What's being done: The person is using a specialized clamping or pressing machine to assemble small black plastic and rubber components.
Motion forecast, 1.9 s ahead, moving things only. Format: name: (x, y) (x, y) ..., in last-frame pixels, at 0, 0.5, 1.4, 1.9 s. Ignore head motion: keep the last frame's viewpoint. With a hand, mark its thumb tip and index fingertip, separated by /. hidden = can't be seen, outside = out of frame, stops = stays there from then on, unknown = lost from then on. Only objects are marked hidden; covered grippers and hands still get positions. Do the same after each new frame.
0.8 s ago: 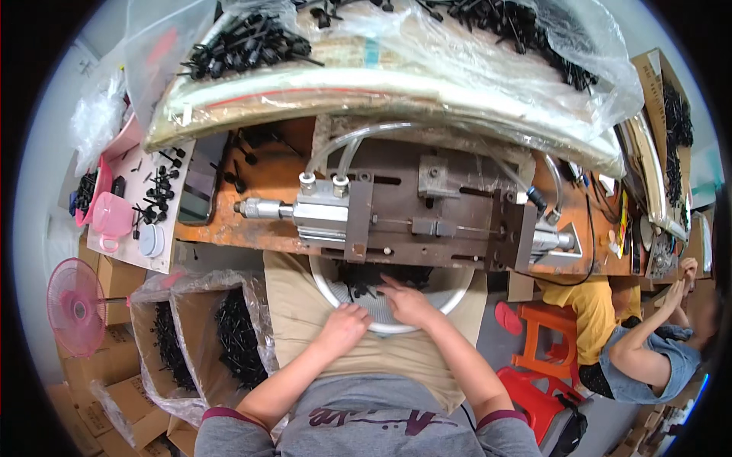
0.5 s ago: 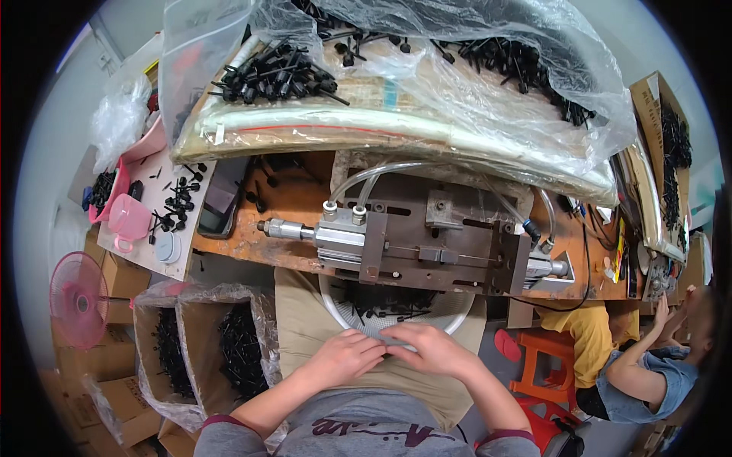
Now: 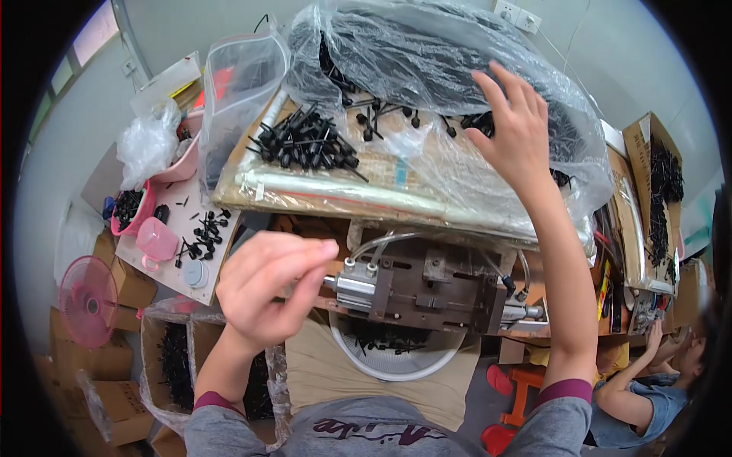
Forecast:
large clear plastic bag of black parts: (446, 91) (461, 70) (480, 85) (478, 94)
left hand: (316, 261)/(327, 246) (412, 41)/outside (417, 10)/(429, 1) (427, 9)/(422, 2)
right hand: (485, 119)/(480, 81) outside (476, 185)/(473, 151) (479, 189)/(500, 156)

